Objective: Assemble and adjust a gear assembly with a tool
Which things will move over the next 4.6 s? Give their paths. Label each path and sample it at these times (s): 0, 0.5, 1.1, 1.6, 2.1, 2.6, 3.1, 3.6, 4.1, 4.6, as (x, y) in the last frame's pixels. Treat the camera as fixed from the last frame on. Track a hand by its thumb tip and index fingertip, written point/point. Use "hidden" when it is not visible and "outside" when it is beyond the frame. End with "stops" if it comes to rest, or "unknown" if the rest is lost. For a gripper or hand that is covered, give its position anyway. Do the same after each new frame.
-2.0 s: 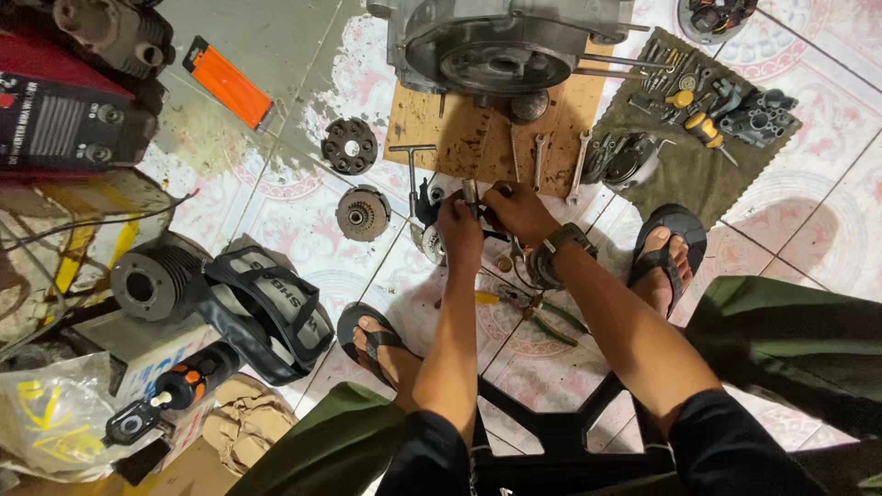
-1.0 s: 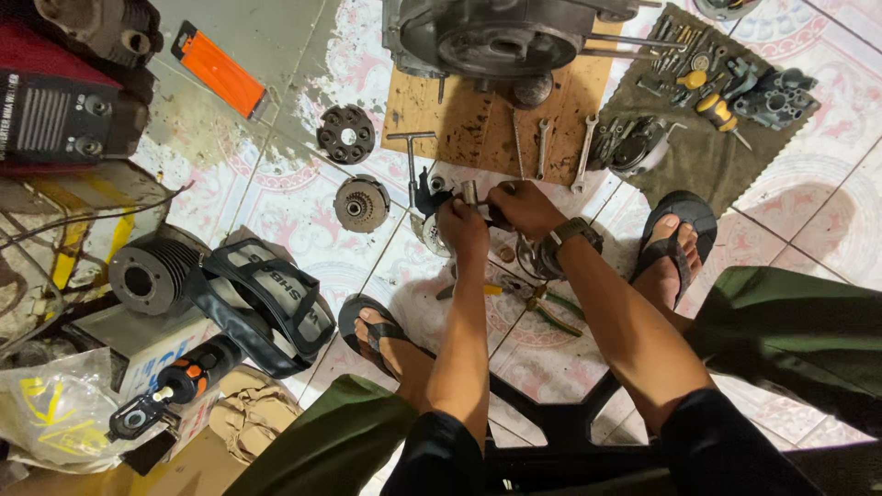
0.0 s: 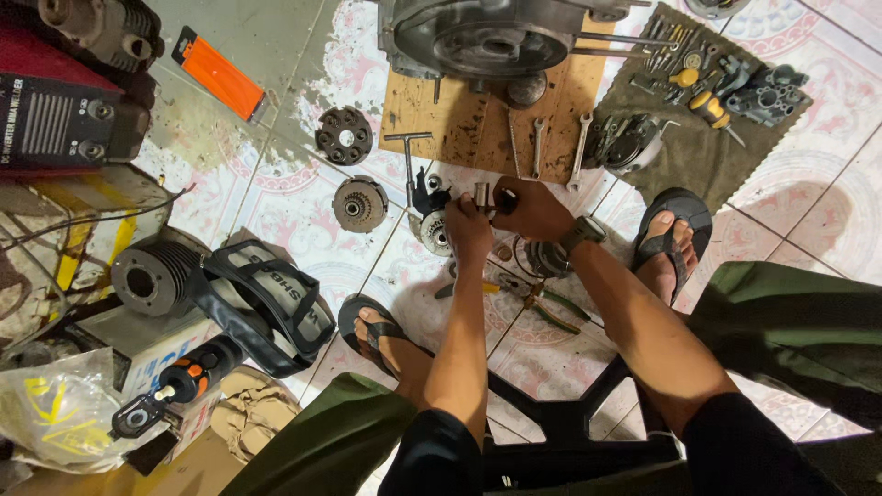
small silver toothed hub: (437, 233) (437, 233) (437, 233) (437, 233) (439, 228) (445, 235) (451, 246) (436, 262) (426, 262) (419, 280)
short steel sleeve: (482, 194) (505, 196) (506, 179) (548, 181) (528, 185) (531, 195) (472, 222) (438, 260) (408, 260) (406, 283)
left hand: (460, 195)/(469, 205) (463, 200)/(463, 206) (471, 190)/(476, 193) (474, 185)/(463, 182) (478, 223)/(477, 229) (453, 253)/(432, 228) (459, 261)/(444, 240) (457, 276)/(432, 258) (440, 283)/(411, 272) (435, 290)/(409, 272)
right hand: (493, 209)/(497, 201) (499, 205)/(507, 196) (488, 176)/(497, 193) (531, 176)/(540, 203) (502, 180)/(516, 211) (495, 184)/(498, 194) (451, 232)/(459, 217) (425, 284)/(423, 254) (486, 231)/(491, 216) (482, 250)/(486, 246)

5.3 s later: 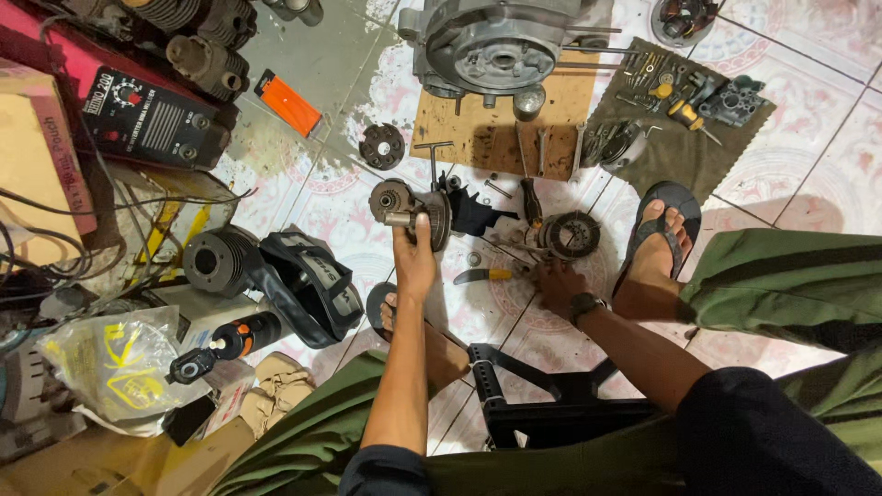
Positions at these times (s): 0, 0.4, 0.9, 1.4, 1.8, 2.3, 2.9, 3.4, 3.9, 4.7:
small silver toothed hub: (429, 220) (444, 222) (455, 215) (451, 220) (453, 227) (448, 214) (462, 236) (430, 219) (411, 248) (414, 249)
green-handled pliers: (531, 271) (534, 254) (473, 209) (469, 222) (468, 233) (462, 217) (482, 250) (491, 197) (504, 255) (505, 257)
short steel sleeve: (398, 219) (427, 218) hidden hidden hidden hidden hidden hidden (396, 255) (402, 255)
left hand: (424, 217)/(411, 206) (455, 221)/(430, 215) (475, 214)/(449, 198) (469, 215)/(448, 204) (473, 220)/(447, 206) (467, 212)/(445, 199) (473, 228)/(456, 214) (443, 212)/(422, 219) (404, 242)/(399, 252) (407, 241)/(405, 247)
right hand: (539, 304)/(542, 269) (539, 271)/(538, 243) (493, 231)/(484, 181) (491, 242)/(489, 207) (495, 249)/(489, 208) (491, 241)/(477, 189) (494, 259)/(502, 229) (506, 231)/(524, 190) (533, 280)/(528, 250) (503, 260)/(507, 234)

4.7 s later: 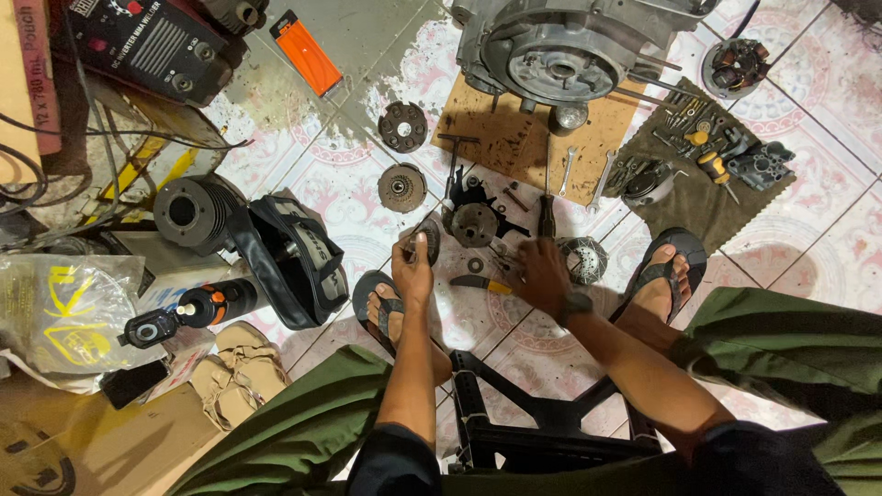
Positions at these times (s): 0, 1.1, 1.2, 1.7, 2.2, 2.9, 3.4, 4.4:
round steel clutch basket with holes: (474, 225) (474, 225) (474, 225) (474, 222) (480, 218) (522, 316) (526, 353) (511, 282)
small silver toothed hub: (422, 244) (439, 253) (440, 254) hidden hidden hidden hidden (439, 256)
short steel sleeve: (409, 248) (505, 208) (512, 205) (507, 211) hidden hidden hidden hidden
left hand: (419, 236)/(414, 240) (452, 259)/(428, 253) (452, 259)/(428, 253) (483, 238)/(458, 221) (484, 230)/(472, 215) (485, 307)/(483, 284) (395, 286)/(461, 291) (489, 284)/(491, 306)
right hand: (512, 274)/(522, 249) (493, 214)/(496, 209) (506, 210)/(514, 208) (518, 234)/(525, 234) (523, 205)/(525, 217) (555, 283)/(542, 291) (553, 319)/(539, 343) (513, 298)/(511, 273)

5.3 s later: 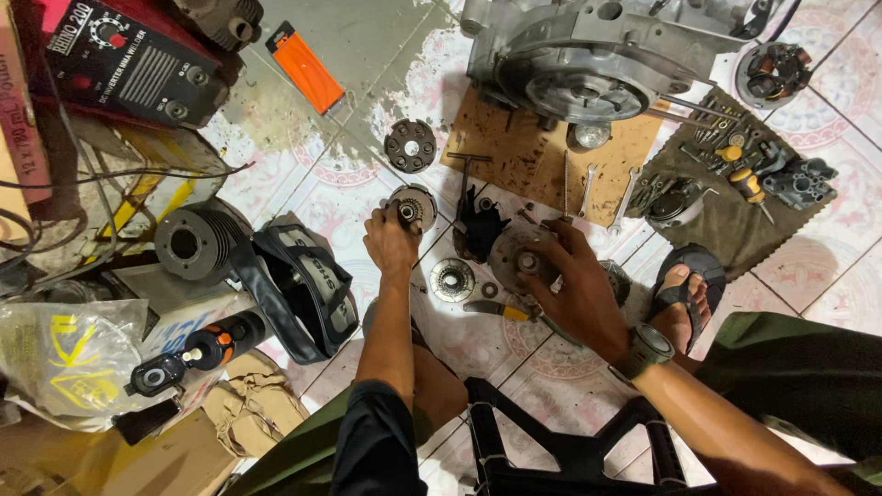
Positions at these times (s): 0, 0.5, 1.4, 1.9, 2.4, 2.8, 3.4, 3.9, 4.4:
brown clutch gear plate: (411, 209) (396, 214) (399, 267) (401, 264) (399, 262) (464, 349) (522, 407) (550, 444) (525, 415)
round steel clutch basket with holes: (525, 259) (530, 259) (519, 275) (524, 270) (524, 269) (526, 318) (562, 370) (529, 350) (542, 392)
left hand: (416, 226)/(395, 206) (404, 222)/(382, 211) (408, 279)/(381, 266) (409, 274)/(390, 265) (407, 272)/(386, 260) (469, 367)/(435, 324) (521, 427)/(488, 380) (551, 453)/(524, 423) (523, 427)/(487, 384)
right hand: (524, 274)/(527, 247) (528, 268)/(535, 241) (516, 288)/(522, 261) (521, 280)/(526, 254) (516, 283)/(526, 251) (518, 342)/(519, 296) (564, 389)/(571, 332) (565, 369)/(560, 306) (608, 426)/(579, 330)

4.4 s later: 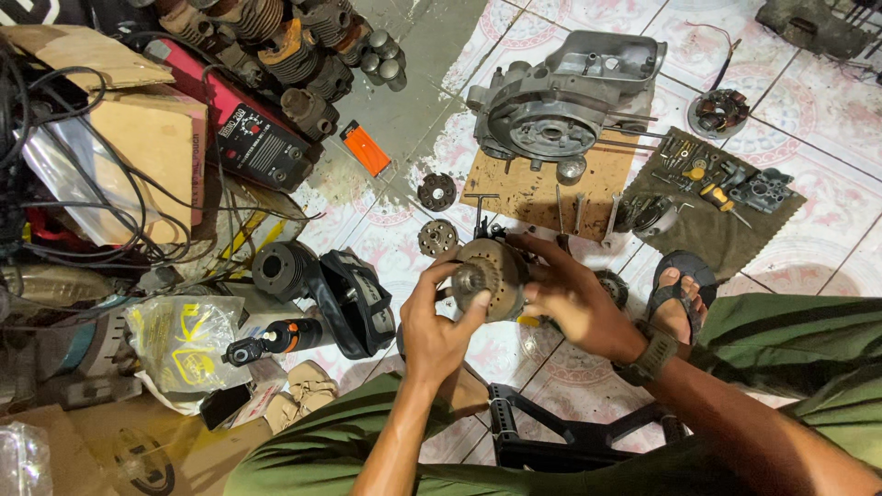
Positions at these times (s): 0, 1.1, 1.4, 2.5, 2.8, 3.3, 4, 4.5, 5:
brown clutch gear plate: (481, 281) (494, 294) (496, 294) (493, 326) (474, 320) (476, 326) (478, 333) (482, 339) (481, 342)
round steel clutch basket with holes: (493, 270) (510, 289) (507, 290) (496, 315) (477, 314) (476, 322) (477, 329) (482, 336) (481, 338)
left hand: (483, 294)/(459, 269) (495, 312)/(473, 273) (483, 324)/(473, 274) (434, 355)/(459, 277) (418, 300)/(487, 277) (421, 307)/(484, 285) (424, 312)/(480, 291) (438, 310)/(485, 292) (435, 308)/(490, 294)
right hand: (535, 286)/(515, 231) (507, 363)/(515, 238) (503, 365)/(509, 252) (506, 400)/(526, 273) (481, 382)/(465, 287) (474, 360)/(482, 312) (474, 366)/(487, 322) (463, 379)/(488, 326) (469, 381)/(488, 323)

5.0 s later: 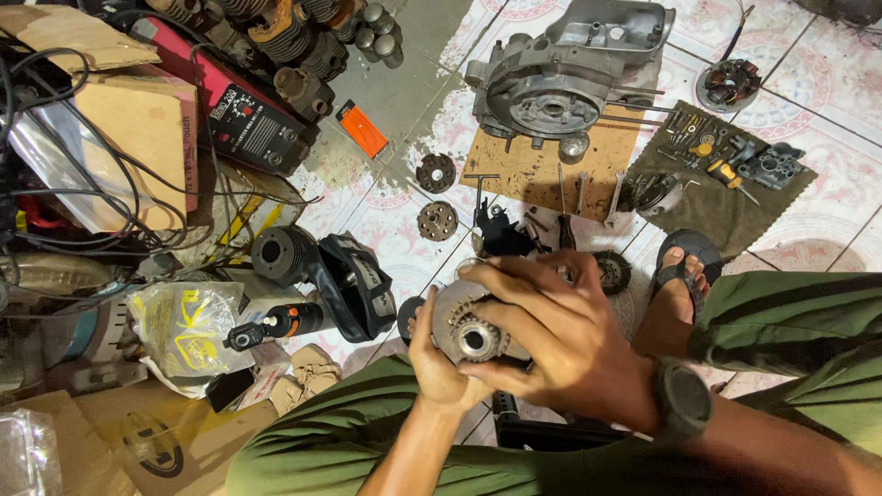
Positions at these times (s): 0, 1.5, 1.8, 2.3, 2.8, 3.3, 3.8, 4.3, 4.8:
brown clutch gear plate: (475, 328) hidden hidden hidden hidden hidden hidden hidden (526, 254)
round steel clutch basket with holes: (477, 324) (498, 301) (499, 304) (487, 302) (528, 285) (553, 265) (544, 269) (547, 247) (531, 251)
left hand: (429, 293)/(485, 279) (499, 336)/(433, 259) (469, 316)/(457, 263) (449, 284)/(456, 270) (507, 303)/(503, 282) (533, 298)/(540, 289) (522, 295)/(528, 296) (449, 263)/(464, 254) (449, 261)/(487, 263)
right hand: (461, 368)/(481, 309) (524, 310)/(517, 317) (523, 302)/(517, 316) (554, 289)/(519, 298) (545, 269)/(539, 283) (566, 250)/(542, 259) (567, 254)/(545, 259) (575, 237)/(544, 245) (529, 265)/(529, 229)

